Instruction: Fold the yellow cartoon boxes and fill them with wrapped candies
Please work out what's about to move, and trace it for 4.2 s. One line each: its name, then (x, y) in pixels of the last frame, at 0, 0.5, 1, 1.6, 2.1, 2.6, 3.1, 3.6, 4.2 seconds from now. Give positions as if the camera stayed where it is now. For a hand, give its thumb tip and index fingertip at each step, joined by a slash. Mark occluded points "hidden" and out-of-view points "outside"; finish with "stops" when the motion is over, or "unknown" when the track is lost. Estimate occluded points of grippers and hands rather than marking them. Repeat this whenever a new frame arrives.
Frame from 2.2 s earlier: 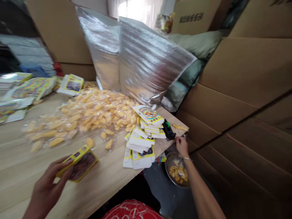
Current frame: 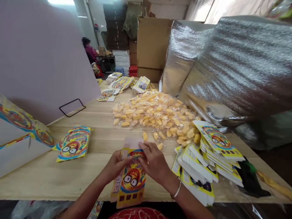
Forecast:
yellow cartoon box: (75, 143) (80, 143) (107, 157) (101, 146) (71, 134) stops
yellow cartoon box: (131, 175) (131, 182) (131, 183) (133, 182) (132, 180) (127, 184) (133, 177) (134, 187) (135, 189)
left hand: (133, 156)/(134, 157) (90, 148)/(86, 138) (100, 150)/(110, 147) (102, 156)/(107, 148) (90, 155)/(90, 146) (135, 175)/(136, 166) (132, 157)/(136, 162) (129, 163)/(130, 167) (132, 164)/(134, 162)
right hand: (141, 158)/(138, 145) (140, 168)/(141, 166) (140, 165)/(143, 167) (143, 163)/(146, 167) (140, 162)/(145, 167) (135, 166)/(135, 163) (140, 155)/(141, 158) (143, 166)/(143, 167) (143, 163)/(143, 165)

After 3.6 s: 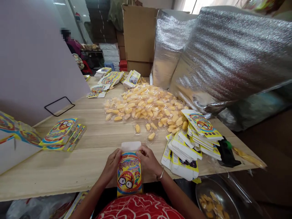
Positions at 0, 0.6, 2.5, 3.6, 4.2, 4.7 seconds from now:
yellow cartoon box: (130, 172) (130, 173) hidden (125, 156) (117, 152) (113, 154)
wrapped yellow candy: (154, 126) (154, 126) (154, 126) (154, 126) (133, 145) hidden
left hand: (123, 151)/(125, 155) (125, 151)/(128, 150) unknown
right hand: (136, 153)/(137, 153) (136, 149)/(136, 152) (242, 167)/(238, 169) (137, 162)/(135, 157) (132, 142)/(130, 143) (136, 133)/(134, 129)

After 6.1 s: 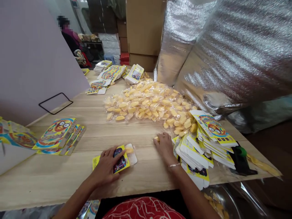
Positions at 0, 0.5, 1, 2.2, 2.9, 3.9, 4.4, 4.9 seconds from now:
yellow cartoon box: (114, 161) (113, 163) (113, 164) (122, 186) (121, 199) (139, 148) hidden hidden
wrapped yellow candy: (156, 139) (132, 159) (130, 155) hidden hidden hidden hidden hidden
left hand: (115, 175)/(126, 152) (116, 174)/(126, 152) (112, 174)/(121, 150) (120, 170)/(113, 152) (115, 166)/(117, 162) (133, 155)/(137, 151) unknown
right hand: (152, 141)/(153, 137) (134, 159)/(131, 152) (128, 161)/(128, 154) (136, 160)/(136, 151) (134, 167)/(133, 160) (197, 166)/(195, 157) (252, 165)/(252, 171) (258, 183)/(259, 188)

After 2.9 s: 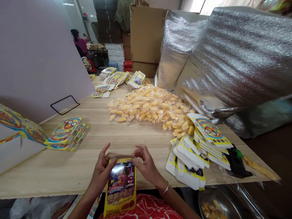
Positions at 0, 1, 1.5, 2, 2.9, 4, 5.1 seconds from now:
yellow cartoon box: (121, 186) (138, 143) hidden hidden (136, 139) (67, 128) (59, 130)
yellow cartoon box: (210, 130) (210, 130) (210, 130) (210, 130) (210, 130) hidden (129, 165)
left hand: (116, 158)/(119, 155) (133, 149)/(136, 146) unknown
right hand: (133, 159)/(133, 154) (192, 162)/(190, 154) (247, 165)/(247, 172) (252, 182)/(254, 187) (138, 138)/(141, 132) unknown

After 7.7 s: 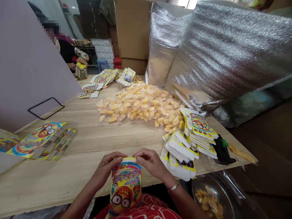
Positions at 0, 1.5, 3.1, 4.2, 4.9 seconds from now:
yellow cartoon box: (126, 186) (134, 144) hidden (94, 164) (96, 163)
wrapped yellow candy: hidden hidden hidden (116, 147) (111, 157)
left hand: (124, 159)/(126, 159) (126, 148)/(129, 146) unknown
right hand: (136, 160)/(134, 160) (222, 158)/(219, 157) (116, 113)/(118, 109) (119, 149)/(114, 145) (121, 148)/(120, 149)

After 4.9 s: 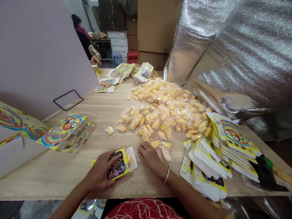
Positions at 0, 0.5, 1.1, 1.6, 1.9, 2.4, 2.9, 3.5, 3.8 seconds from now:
yellow cartoon box: (114, 164) (115, 165) (115, 168) (115, 168) (109, 167) stops
wrapped yellow candy: (109, 130) (109, 130) (109, 130) (109, 133) (130, 150) (126, 167) (126, 167) hidden hidden
wrapped yellow candy: (121, 128) (121, 128) (121, 128) (121, 128) (121, 128) (130, 140) (127, 160) hidden hidden
left hand: (113, 177)/(122, 157) (113, 178)/(122, 157) (111, 181)/(122, 157) (111, 181)/(122, 157) (106, 179)/(116, 158) stops
right hand: (140, 151)/(138, 152) (138, 156)/(134, 155) (131, 175)/(127, 167) (111, 139)/(110, 137) (133, 156)/(132, 158) (124, 150)/(124, 141) (130, 162)/(127, 164) (121, 182)/(119, 168) (121, 178)/(118, 163)

